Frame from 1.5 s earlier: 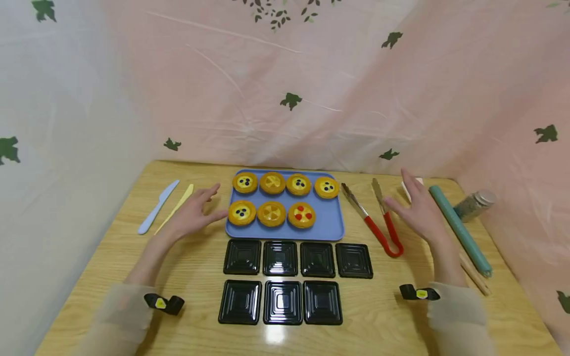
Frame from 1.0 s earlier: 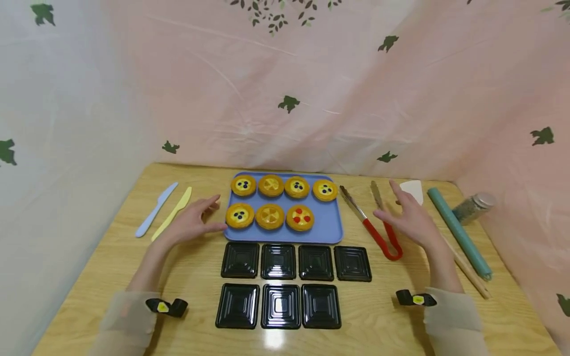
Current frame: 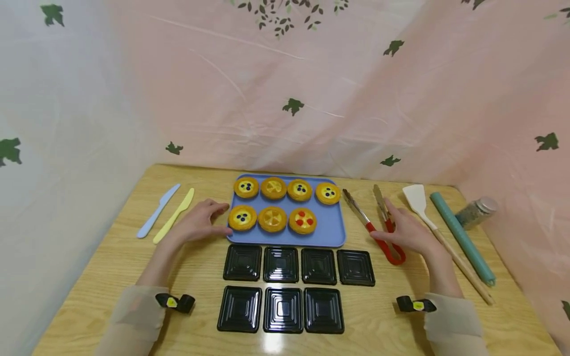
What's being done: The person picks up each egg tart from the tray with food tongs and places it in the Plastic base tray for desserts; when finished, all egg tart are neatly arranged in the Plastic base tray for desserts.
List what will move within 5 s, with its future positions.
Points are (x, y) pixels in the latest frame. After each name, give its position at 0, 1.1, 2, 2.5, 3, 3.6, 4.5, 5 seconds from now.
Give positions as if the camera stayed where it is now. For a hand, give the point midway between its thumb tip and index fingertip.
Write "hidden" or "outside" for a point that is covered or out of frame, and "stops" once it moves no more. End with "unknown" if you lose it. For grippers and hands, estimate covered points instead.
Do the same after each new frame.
metal tongs with red handles: (376, 225) (376, 225) (376, 224) (378, 225) (383, 221) (388, 205) (361, 197) (356, 200)
right hand: (377, 215) (374, 219) (376, 221) (377, 221) (383, 219) (391, 207) (371, 204) (367, 209)

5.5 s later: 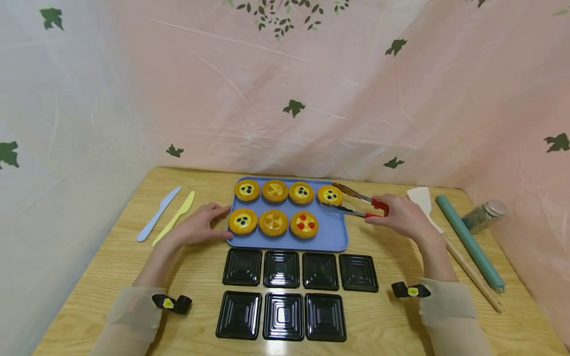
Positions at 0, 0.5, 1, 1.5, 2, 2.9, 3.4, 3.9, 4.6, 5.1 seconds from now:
metal tongs with red handles: (358, 204) (358, 204) (358, 204) (358, 204) (359, 204) (358, 204) (361, 200) (334, 204) (278, 239) (277, 248)
egg tart with three blueberries: (330, 197) (330, 197) (330, 196) (331, 196) (330, 196) (331, 196) (331, 190) (298, 196) (239, 242) (240, 254)
right hand: (369, 213) (369, 214) (369, 214) (370, 214) (370, 213) (370, 212) (372, 210) (347, 214) (291, 241) (290, 250)

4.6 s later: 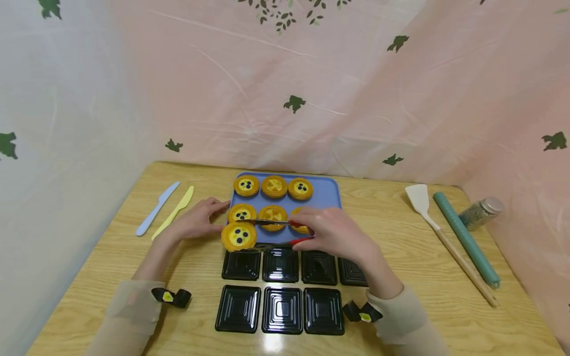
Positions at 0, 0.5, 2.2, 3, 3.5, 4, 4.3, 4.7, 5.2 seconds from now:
metal tongs with red handles: (278, 234) (277, 243) (279, 248) stops
egg tart with three blueberries: (239, 237) (240, 249) (241, 257) stops
right hand: (291, 237) (289, 245) (290, 250) stops

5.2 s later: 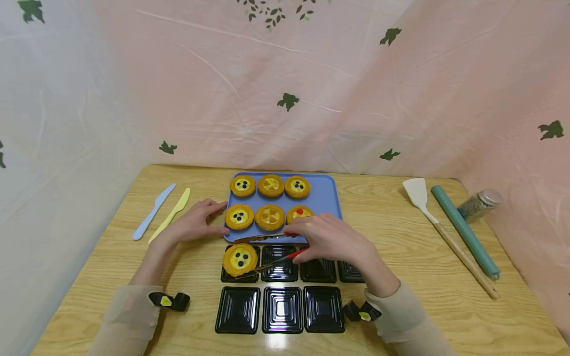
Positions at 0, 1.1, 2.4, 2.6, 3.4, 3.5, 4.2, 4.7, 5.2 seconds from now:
metal tongs with red handles: (277, 248) (327, 187) (326, 190) stops
right hand: (289, 249) (337, 197) (338, 201) stops

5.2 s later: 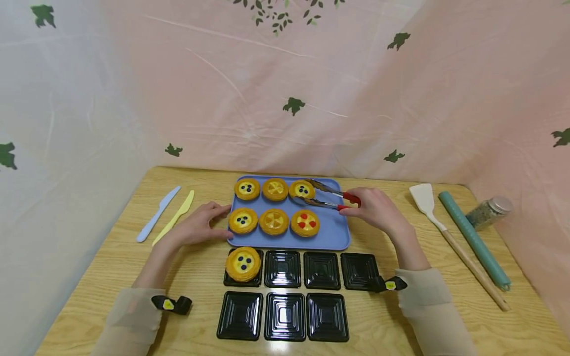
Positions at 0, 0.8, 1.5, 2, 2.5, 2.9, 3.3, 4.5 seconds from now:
metal tongs with red handles: (330, 199) (333, 195) (330, 224) (324, 250) (324, 254) stops
egg tart with three blueberries: (302, 191) (304, 187) (287, 219) (281, 255) (283, 261) stops
right hand: (343, 207) (347, 203) (346, 230) (339, 252) (339, 256) stops

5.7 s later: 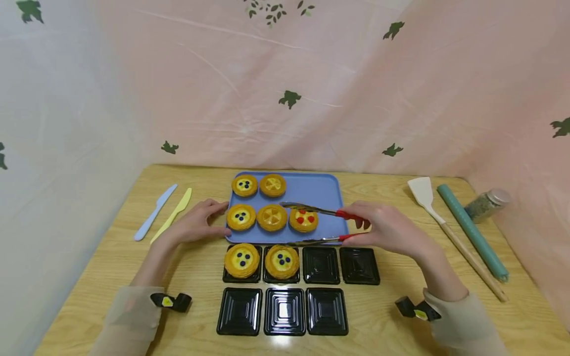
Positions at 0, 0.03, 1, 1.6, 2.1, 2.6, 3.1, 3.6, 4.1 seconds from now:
metal tongs with red handles: (328, 226) (328, 223) (301, 179) stops
right hand: (341, 229) (340, 226) (314, 183) stops

